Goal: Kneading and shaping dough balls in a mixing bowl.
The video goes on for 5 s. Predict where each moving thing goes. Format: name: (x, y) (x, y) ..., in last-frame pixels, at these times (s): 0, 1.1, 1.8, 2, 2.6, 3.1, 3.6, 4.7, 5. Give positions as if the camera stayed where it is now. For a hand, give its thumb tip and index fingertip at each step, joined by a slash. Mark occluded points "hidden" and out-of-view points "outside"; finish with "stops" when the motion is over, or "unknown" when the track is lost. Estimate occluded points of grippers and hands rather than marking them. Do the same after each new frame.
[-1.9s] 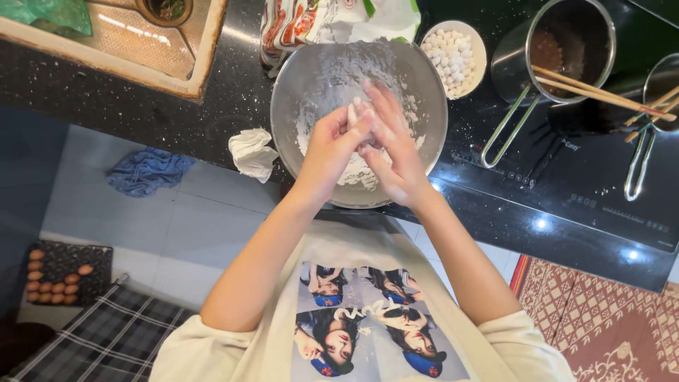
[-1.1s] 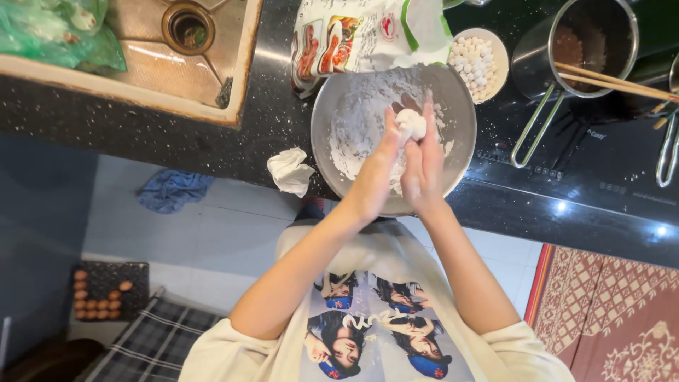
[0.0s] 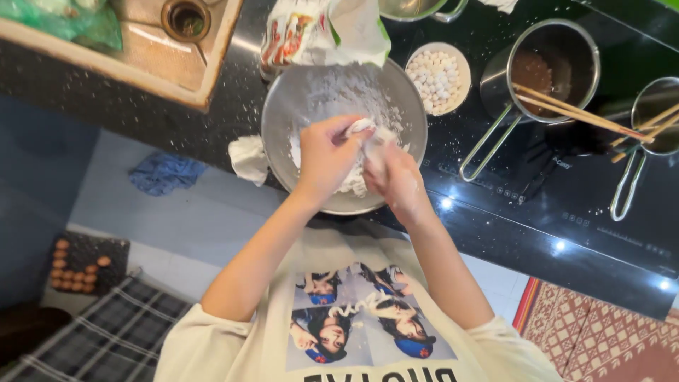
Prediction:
lump of white dough: (370, 137) (370, 128) (379, 149) (369, 140) (395, 116) (373, 153) (374, 135) (369, 174) (331, 162)
left hand: (368, 131)/(366, 120) (357, 125)/(360, 97) (375, 154)/(386, 138) (359, 138)/(361, 129) (394, 175)/(389, 119) (362, 158)/(365, 143) (358, 128)/(380, 103) (363, 133)/(382, 138) (332, 145)/(342, 141)
right hand: (384, 139)/(367, 151) (379, 127)/(362, 129) (381, 149)/(389, 113) (377, 149)/(380, 120) (404, 120)/(379, 103) (378, 147)/(368, 153) (395, 134)/(394, 94) (374, 174)/(372, 155) (419, 139)/(414, 152)

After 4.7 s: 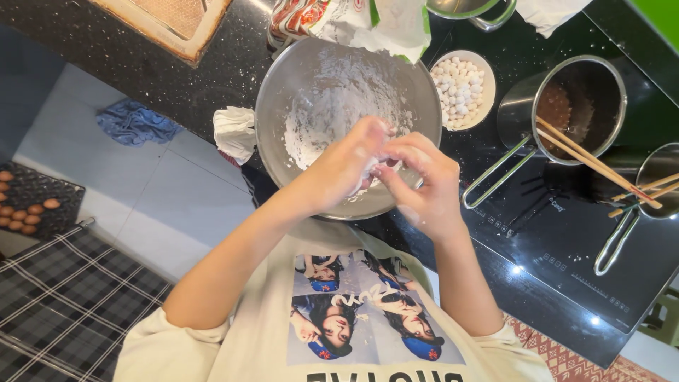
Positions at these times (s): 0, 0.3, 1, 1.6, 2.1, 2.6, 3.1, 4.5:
lump of white dough: (370, 170) (331, 149) (318, 144) (342, 151) (328, 148) (319, 152) (325, 148) (362, 175)
left hand: (375, 125)/(391, 135) (336, 130)/(347, 128) (326, 110)/(328, 136) (342, 99)/(363, 118) (339, 115)/(345, 118) (321, 122)/(333, 123) (329, 115)/(341, 119) (363, 133)/(369, 137)
right hand: (376, 171)/(379, 151) (431, 144)/(421, 157) (388, 150)/(391, 147) (360, 167)/(372, 132) (454, 130)/(440, 141) (434, 131)/(433, 114) (423, 141)/(414, 138) (378, 183)/(381, 156)

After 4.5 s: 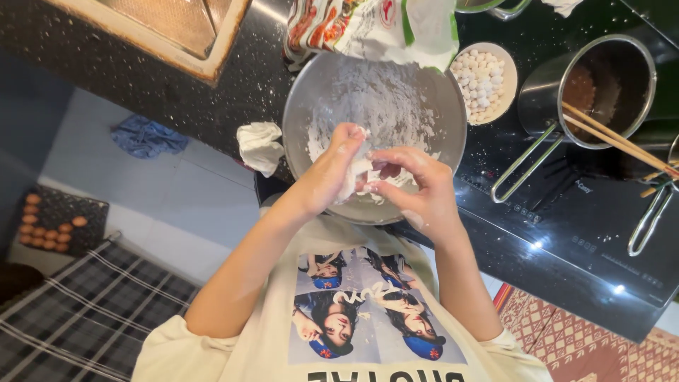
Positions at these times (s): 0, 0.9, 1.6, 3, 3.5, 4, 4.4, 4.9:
lump of white dough: (356, 175) (328, 177) (318, 159) (328, 172) (334, 174) (340, 161) (351, 160) (386, 183)
left hand: (354, 133)/(363, 136) (334, 157)/(339, 148) (322, 130)/(331, 125) (328, 140)/(330, 127) (336, 143)/(339, 133) (344, 133)/(349, 120) (357, 128)/(363, 118) (381, 146)/(394, 141)
right hand: (373, 183)/(373, 156) (419, 155)/(421, 144) (349, 176)/(356, 169) (425, 166)/(428, 158) (420, 164)/(416, 154) (395, 164)/(390, 144) (365, 170)/(359, 140) (389, 189)/(396, 158)

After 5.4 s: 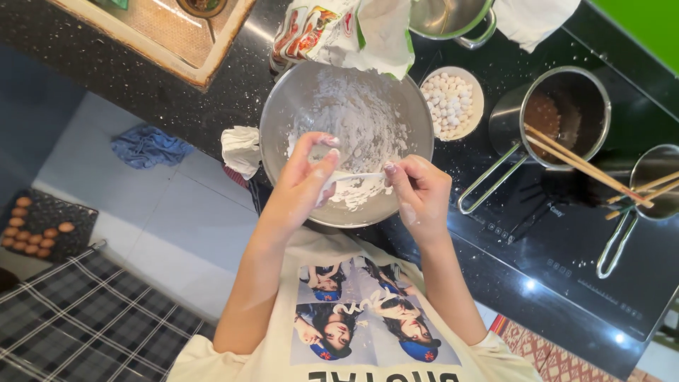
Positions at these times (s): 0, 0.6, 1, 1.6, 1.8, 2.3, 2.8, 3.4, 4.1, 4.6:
lump of white dough: (328, 184) (297, 171) (281, 146) (287, 121) (288, 121) (321, 167) (291, 170) (290, 209) (285, 210) (279, 157)
left hand: (333, 157)/(335, 147) (300, 146)/(304, 136) (287, 124)/(293, 117) (294, 95)/(300, 90) (299, 97)/(304, 90) (326, 135)/(335, 133) (292, 156)/(293, 140) (290, 181)/(292, 168) (283, 183)/(290, 173) (281, 134)/(291, 130)
right hand: (390, 165)/(390, 176) (379, 160)/(372, 168) (365, 153)/(362, 164) (325, 146)/(323, 114) (314, 160)/(317, 132) (331, 172)/(332, 149) (402, 161)/(394, 168) (392, 163)/(388, 158) (373, 162)/(385, 159) (361, 139)/(359, 130)

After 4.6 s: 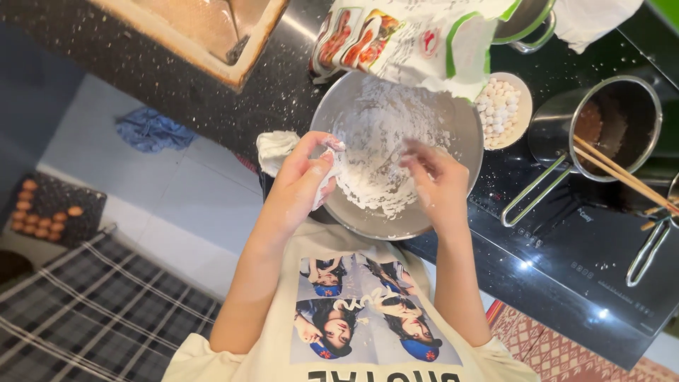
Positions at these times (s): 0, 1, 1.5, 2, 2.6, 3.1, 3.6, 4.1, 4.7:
lump of white dough: (327, 177) (342, 164) (403, 193) (400, 211) (403, 242) (403, 187) (436, 140) (462, 190) (451, 200)
left hand: (330, 155)/(339, 150) (341, 122)/(359, 131) (397, 222)/(397, 164) (386, 204)/(388, 193) (382, 200)/(434, 193) (385, 191)/(397, 179) (421, 182)/(429, 136) (442, 223)/(426, 183) (428, 202)/(428, 191)
right hand: (408, 160)/(405, 150) (398, 150)/(395, 125) (396, 216)/(415, 169) (416, 226)/(431, 189) (394, 243)/(426, 194) (408, 197)/(426, 188) (438, 175)/(449, 139) (465, 191)/(471, 165) (447, 199)/(451, 186)

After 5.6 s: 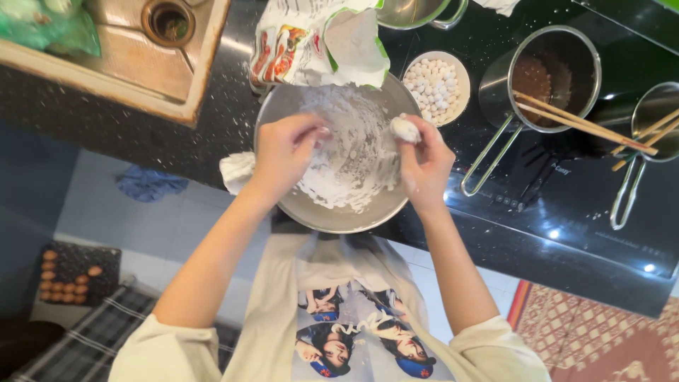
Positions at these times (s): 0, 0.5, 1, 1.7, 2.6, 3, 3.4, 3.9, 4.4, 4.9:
lump of white dough: (404, 129) (406, 104) (409, 104) (413, 120) (393, 185) (381, 207) (379, 220) (385, 221) (396, 200) (391, 190)
left hand: (317, 131)/(325, 125) (334, 116)/(347, 113) (355, 122)/(344, 131) (358, 121)/(363, 97) (355, 178)/(354, 174) (346, 183)/(353, 176) (367, 209)/(361, 203) (366, 215)/(360, 210) (307, 160)/(310, 169) (303, 157)/(310, 164)
right hand: (402, 138)/(405, 119) (404, 111)/(407, 96) (406, 111)/(409, 96) (412, 125)/(414, 109) (404, 188)/(405, 172) (396, 206)/(382, 188) (378, 213)/(368, 201) (375, 210)/(374, 213) (394, 182)/(387, 194) (391, 167)/(382, 178)

